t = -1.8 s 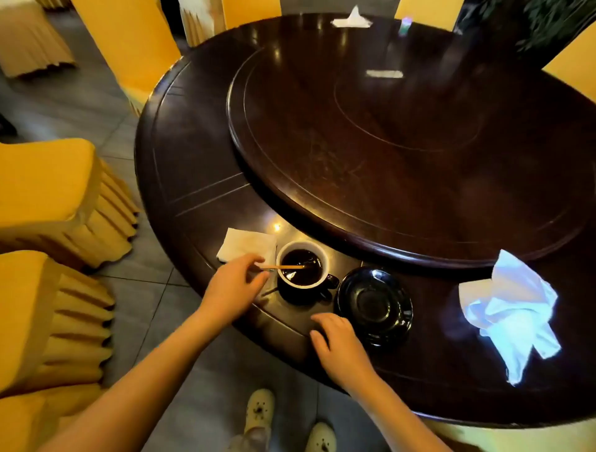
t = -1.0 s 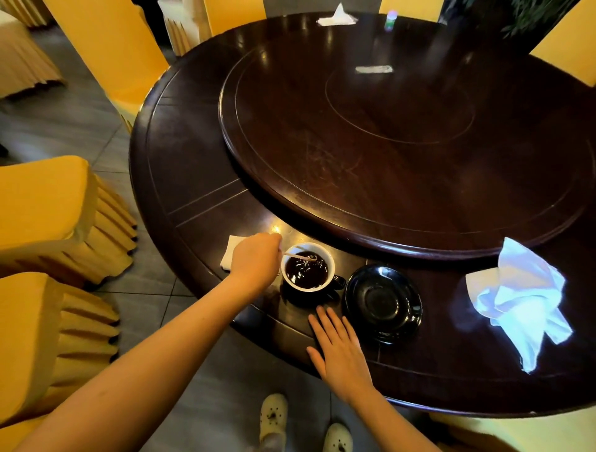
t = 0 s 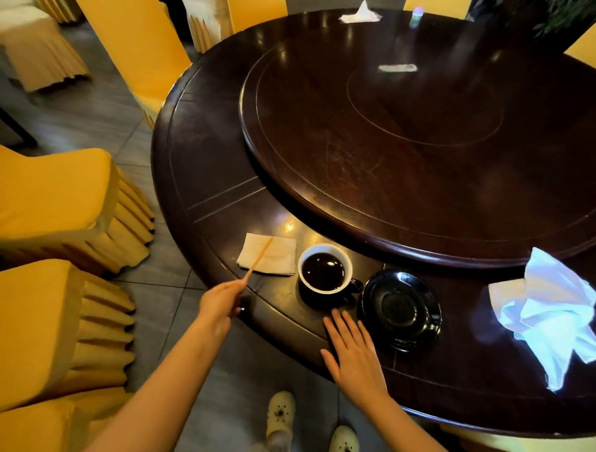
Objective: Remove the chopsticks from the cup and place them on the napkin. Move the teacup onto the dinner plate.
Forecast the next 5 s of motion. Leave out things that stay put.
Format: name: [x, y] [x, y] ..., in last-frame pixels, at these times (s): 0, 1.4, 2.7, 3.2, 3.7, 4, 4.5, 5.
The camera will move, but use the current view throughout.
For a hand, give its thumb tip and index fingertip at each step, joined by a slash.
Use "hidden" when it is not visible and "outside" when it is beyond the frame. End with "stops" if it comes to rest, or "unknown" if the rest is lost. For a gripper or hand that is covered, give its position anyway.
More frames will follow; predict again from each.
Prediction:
wooden stir stick: [257, 261] [260, 281] stops
black teacup with white interior: [325, 276] [325, 275] [407, 302] stops
left hand: [245, 282]/[246, 281] [312, 322]/[298, 299] [311, 322]/[295, 300] [310, 322]/[299, 294] [310, 322]/[299, 291] [313, 321]/[297, 302] [387, 394]/[377, 382] [503, 376]/[487, 358]
right hand: [324, 352]/[328, 322] [347, 286]/[353, 274] [434, 318]/[431, 319] [436, 321]/[433, 316] [439, 314]/[430, 302] [440, 317]/[436, 297] [542, 373]/[568, 361] [555, 383]/[548, 381]

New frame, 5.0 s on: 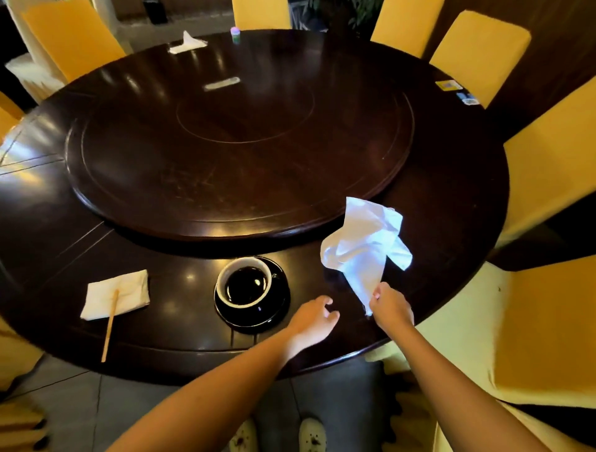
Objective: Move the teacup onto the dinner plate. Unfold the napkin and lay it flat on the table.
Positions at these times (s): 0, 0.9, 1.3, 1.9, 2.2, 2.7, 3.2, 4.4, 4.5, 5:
white cloth napkin: [366, 249] [409, 240] [430, 242] [447, 213] [552, 244] [453, 255] [365, 225] [344, 211] [347, 201] [345, 207]
left hand: [336, 310]/[330, 300] [417, 211]/[411, 210] [406, 146]/[402, 149] [360, 150]/[363, 161] [492, 182]/[474, 192] [381, 165]/[360, 184] [287, 158]/[282, 164] [308, 171]/[295, 163] [327, 187]/[316, 177] [336, 254]/[320, 243]
right hand: [379, 296]/[379, 297] [462, 208]/[459, 211] [578, 152]/[559, 155] outside outside [588, 100]/[577, 103] [401, 115]/[400, 121] [368, 156]/[368, 147] [353, 193]/[342, 188] [386, 244]/[373, 230]

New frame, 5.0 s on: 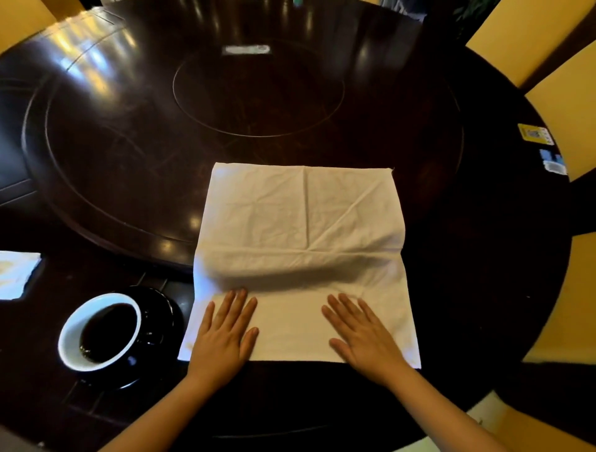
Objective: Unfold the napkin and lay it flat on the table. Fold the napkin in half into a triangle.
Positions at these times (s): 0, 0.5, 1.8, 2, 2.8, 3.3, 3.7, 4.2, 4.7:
white cloth napkin: [304, 261] [303, 264] [257, 226] [260, 219] [275, 220] [274, 224] [297, 226] [309, 217] [299, 219]
left hand: [254, 324]/[250, 297] [252, 326]/[244, 304] [215, 154]/[214, 157] [212, 160]/[212, 163] [246, 205]/[238, 193] [251, 203]/[242, 184] [288, 226]/[286, 199] [300, 224]/[300, 200] [274, 293]/[289, 256]
right hand: [329, 335]/[325, 306] [417, 378]/[404, 352] [246, 140]/[246, 144] [240, 149]/[240, 153] [289, 187]/[301, 171] [371, 179]/[372, 168] [416, 187]/[421, 190] [330, 253]/[323, 229] [314, 269]/[305, 238]

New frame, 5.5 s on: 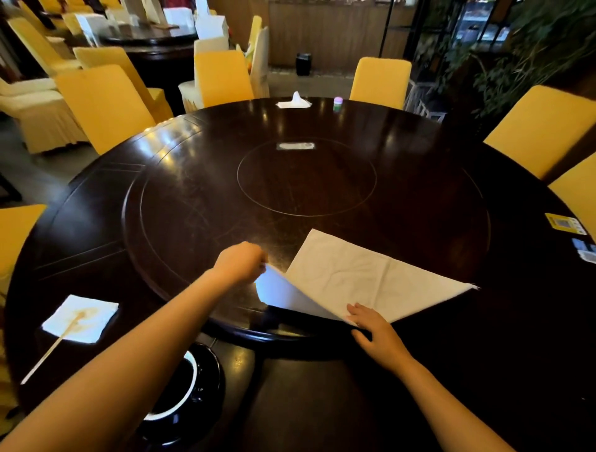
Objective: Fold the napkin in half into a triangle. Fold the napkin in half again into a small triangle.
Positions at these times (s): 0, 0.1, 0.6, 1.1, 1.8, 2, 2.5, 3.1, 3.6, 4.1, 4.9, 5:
white cloth napkin: [349, 282] [349, 280] [355, 275] [355, 280] [337, 274] [341, 272] [338, 276] [335, 272] [350, 268] [351, 273] [350, 278] [351, 280]
left hand: [261, 265]/[262, 263] [273, 252]/[274, 252] [309, 235]/[305, 239] [315, 234]/[311, 233] [278, 279]/[273, 263] [306, 285]/[302, 277] [307, 289]/[299, 272] [314, 301]/[301, 278] [341, 311]/[336, 288] [340, 309]/[332, 297] [361, 227]/[366, 217] [356, 222]/[362, 220]
right hand: [352, 330]/[344, 315] [356, 328]/[350, 321] [361, 317]/[364, 324] [363, 324]/[366, 331] [386, 270]/[387, 262] [308, 305]/[309, 281] [369, 295]/[389, 278] [352, 344]/[347, 319] [348, 309]/[348, 287] [385, 262]/[396, 246] [388, 272]/[397, 260] [388, 270]/[397, 259]

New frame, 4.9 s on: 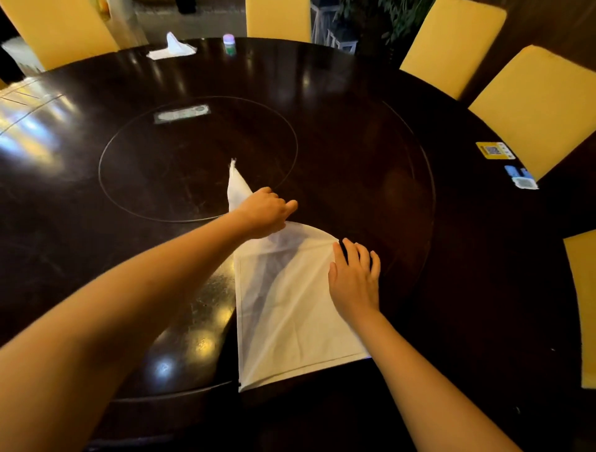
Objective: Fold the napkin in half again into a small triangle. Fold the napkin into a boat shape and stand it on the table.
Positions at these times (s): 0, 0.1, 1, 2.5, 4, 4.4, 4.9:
white cloth napkin: [291, 289] [291, 293] [290, 311] [288, 311] [289, 310] [295, 311] [297, 316]
left hand: [288, 218]/[292, 202] [280, 215]/[288, 208] [242, 304]/[226, 284] [267, 360]/[260, 355] [261, 360]/[258, 363] [241, 291]/[241, 279] [239, 266]/[237, 267]
right hand: [335, 267]/[342, 248] [335, 266]/[341, 248] [334, 266]/[337, 246] [308, 290]/[310, 261] [283, 295]/[279, 264] [353, 293]/[361, 273] [366, 337]/[368, 337]

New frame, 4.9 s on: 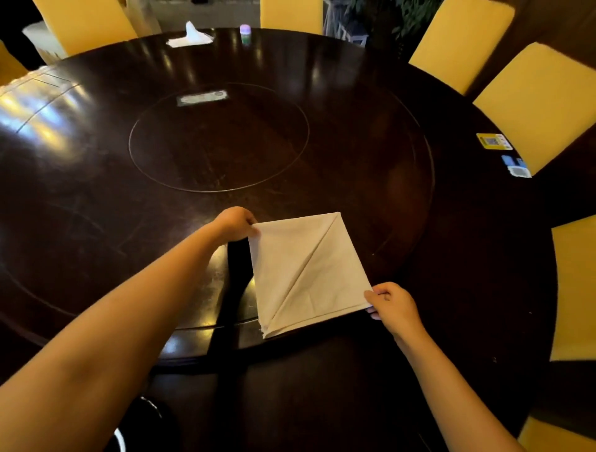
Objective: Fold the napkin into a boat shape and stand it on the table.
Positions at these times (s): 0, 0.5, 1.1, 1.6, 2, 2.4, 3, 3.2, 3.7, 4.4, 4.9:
white cloth napkin: [307, 272] [305, 271] [302, 256] [285, 292] [276, 289] [272, 289] [273, 289] [273, 291] [273, 294] [272, 287] [275, 293]
left hand: [257, 230]/[254, 232] [229, 244]/[235, 232] [215, 229]/[215, 228] [205, 261]/[208, 267] [207, 261]/[208, 255] [252, 323]/[243, 308] [275, 343]/[260, 331] [273, 343]/[257, 333] [263, 327]/[265, 321] [279, 342]/[277, 338] [274, 346]/[272, 347]
right hand: [366, 293]/[368, 294] [379, 264]/[379, 262] [377, 233]/[375, 232] [349, 263]/[352, 267] [334, 253]/[344, 252] [293, 335]/[285, 313] [282, 325]/[278, 319] [278, 331]/[275, 325] [285, 341]/[278, 326] [269, 318]/[270, 276] [348, 278]/[344, 261]

